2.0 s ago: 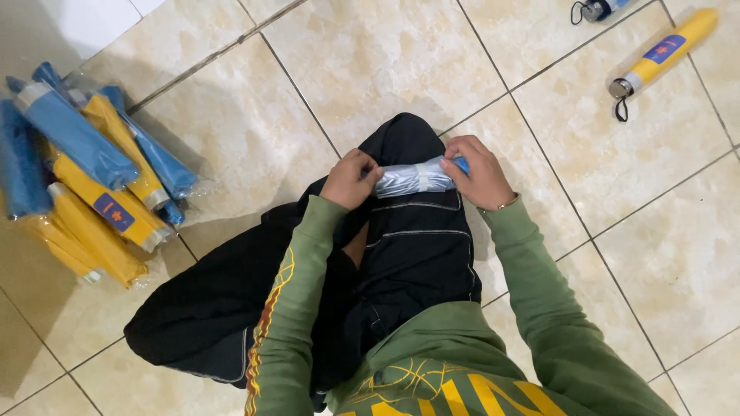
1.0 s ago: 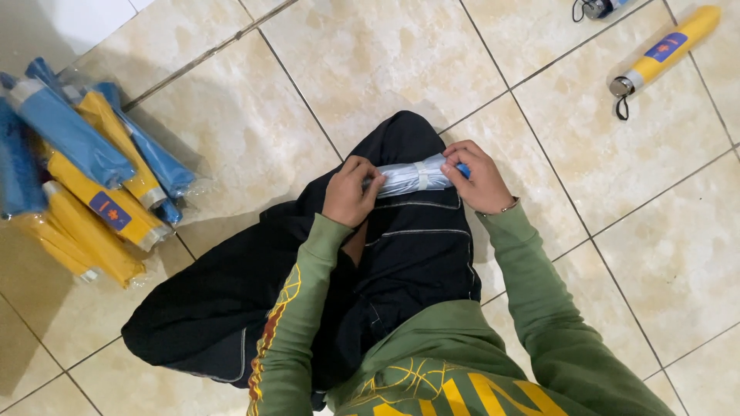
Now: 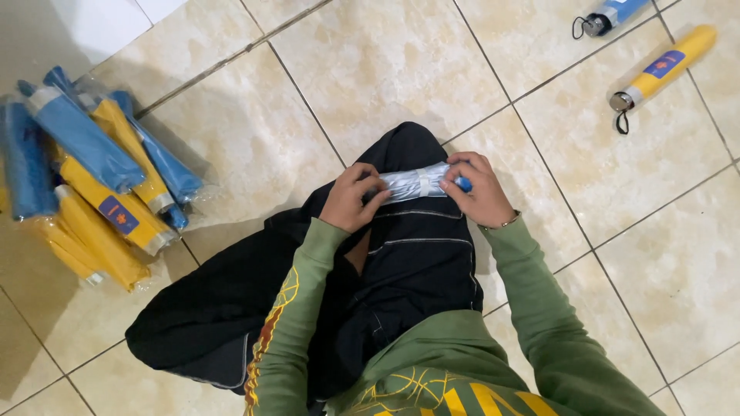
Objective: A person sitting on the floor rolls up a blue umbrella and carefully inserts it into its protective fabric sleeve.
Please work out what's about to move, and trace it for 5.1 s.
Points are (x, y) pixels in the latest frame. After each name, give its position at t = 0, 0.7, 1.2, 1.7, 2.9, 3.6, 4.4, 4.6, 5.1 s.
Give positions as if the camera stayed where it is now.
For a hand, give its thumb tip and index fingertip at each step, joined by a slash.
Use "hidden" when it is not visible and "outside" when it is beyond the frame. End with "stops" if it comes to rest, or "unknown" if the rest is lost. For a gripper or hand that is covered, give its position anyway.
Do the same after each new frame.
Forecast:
rolled blue and silver umbrella: (416, 183) (416, 182) (417, 182) (416, 180) (413, 184) (416, 184) (429, 166) (425, 171) (425, 188)
left hand: (389, 193)/(383, 190) (386, 183)/(378, 186) (390, 196)/(384, 191) (388, 188)/(380, 191) (387, 195)/(380, 193) (395, 201)/(381, 173) (434, 205)/(401, 140) (435, 192)/(424, 143) (455, 198)/(437, 152)
right hand: (443, 183)/(449, 181) (437, 187)/(445, 174) (442, 185)/(447, 183) (442, 183)/(447, 181) (435, 186)/(441, 184) (440, 181)/(447, 170) (443, 170)/(453, 163) (422, 182)/(430, 170) (388, 207)/(380, 157)

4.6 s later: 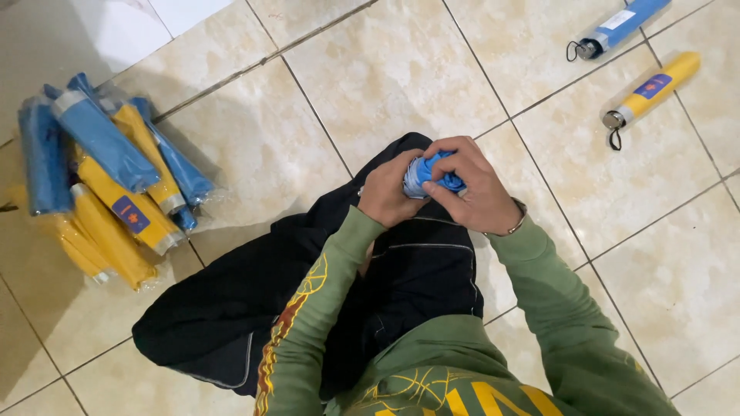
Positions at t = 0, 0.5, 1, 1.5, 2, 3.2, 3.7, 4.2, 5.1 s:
rolled blue and silver umbrella: (425, 176) (426, 188) (389, 174) (339, 207) (314, 209) (442, 141) (435, 132) (436, 136) (469, 137)
left hand: (435, 197)/(424, 151) (454, 198)/(437, 157) (413, 193)/(385, 160) (367, 218)/(335, 181) (341, 217)/(304, 182) (431, 162)/(433, 139) (416, 157)/(424, 132) (416, 166)/(425, 134) (463, 151)/(467, 147)
right hand: (423, 184)/(431, 173) (394, 201)/(386, 157) (405, 174)/(405, 134) (355, 207)/(357, 161) (323, 222)/(325, 170) (434, 150)/(480, 112) (426, 140)/(464, 111) (426, 142)/(453, 113) (470, 149)/(478, 115)

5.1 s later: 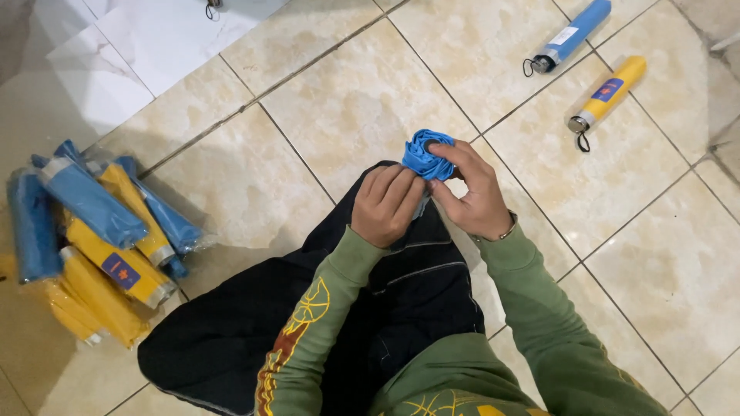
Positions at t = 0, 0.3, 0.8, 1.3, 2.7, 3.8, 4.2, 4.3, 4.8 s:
rolled blue and silver umbrella: (427, 168) (425, 165) (424, 165) (421, 164) (413, 167) stops
left hand: (422, 181)/(426, 178) (421, 182)/(432, 173) (420, 174)/(420, 166) (417, 171)/(417, 168) (405, 160)/(402, 159) (404, 163)/(395, 159) (389, 167)/(391, 160) (397, 173)/(401, 164) (396, 165)/(403, 157)
right hand: (431, 178)/(432, 146) (436, 173)/(429, 149) (431, 169)/(425, 145) (429, 167)/(425, 144) (420, 164)/(417, 143) (417, 170)/(413, 146) (418, 170)/(414, 145) (419, 170)/(415, 145) (409, 181)/(414, 146)

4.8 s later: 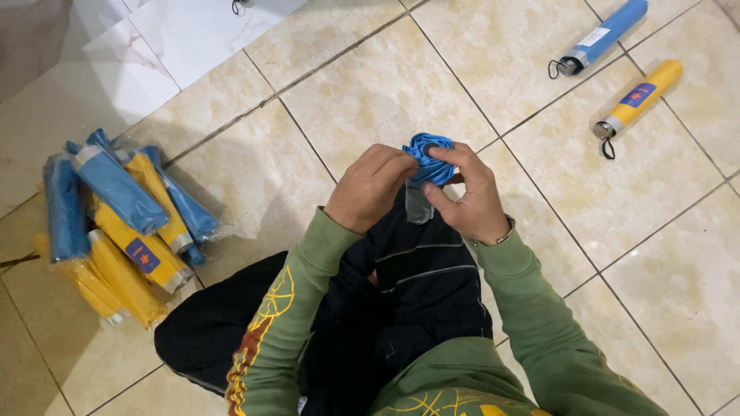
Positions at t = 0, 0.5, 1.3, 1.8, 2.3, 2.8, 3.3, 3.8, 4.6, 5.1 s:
left hand: (411, 168)/(419, 160) (420, 171)/(426, 166) (425, 178)/(424, 169) (425, 184)/(431, 185) (417, 185)/(429, 186) (413, 180)/(421, 178) (411, 175)/(422, 177) (410, 171)/(410, 168) (409, 165)/(408, 166) (412, 179)/(420, 176)
right hand: (423, 184)/(430, 150) (425, 191)/(446, 154) (437, 185)/(456, 144) (430, 187)/(448, 148) (422, 186)/(432, 148) (419, 183)/(427, 145) (413, 182)/(425, 145) (419, 178)/(424, 143) (411, 181)/(426, 144) (410, 181)/(436, 143)

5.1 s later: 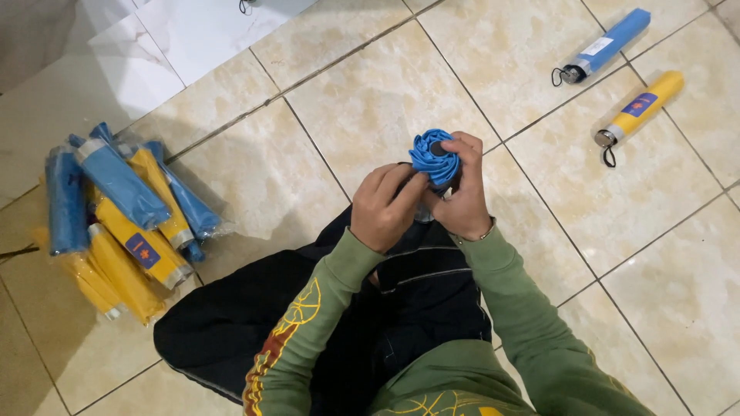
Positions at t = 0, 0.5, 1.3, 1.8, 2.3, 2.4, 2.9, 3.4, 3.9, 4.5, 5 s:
left hand: (419, 179)/(428, 176) (426, 189)/(428, 188) (435, 186)/(432, 180) (426, 183)/(425, 180) (416, 174)/(410, 179) (410, 171)/(404, 176) (415, 172)/(412, 171) (418, 164)/(425, 162) (426, 169)/(432, 161) (437, 184)/(435, 176) (439, 183)/(446, 180)
right hand: (415, 181)/(444, 144) (424, 183)/(440, 144) (430, 183)/(445, 149) (427, 185)/(447, 146) (420, 186)/(440, 148) (418, 185)/(437, 147) (417, 186)/(438, 147) (423, 187)/(446, 147) (432, 184)/(457, 143) (430, 177)/(455, 144) (431, 178)/(453, 151)

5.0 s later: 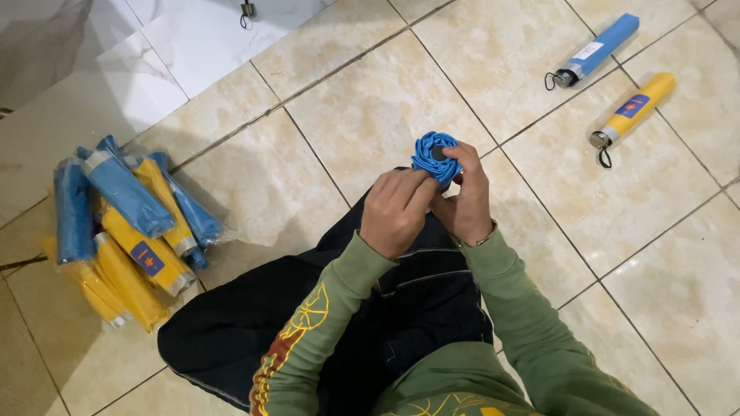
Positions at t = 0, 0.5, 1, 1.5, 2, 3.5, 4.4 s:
rolled blue and silver umbrella: (436, 168) (428, 169) (435, 166) (434, 173) (435, 175) (424, 178) (424, 176)
left hand: (432, 183)/(439, 180) (410, 163)/(418, 169) (432, 176)/(430, 170) (421, 164)/(425, 168) (419, 154)/(421, 155) (419, 189)/(416, 178) (399, 168)/(401, 162)
right hand: (426, 179)/(446, 152) (413, 179)/(440, 150) (429, 177)/(449, 145) (418, 186)/(444, 151) (425, 191)/(447, 151) (412, 195)/(442, 153) (407, 197)/(441, 148)

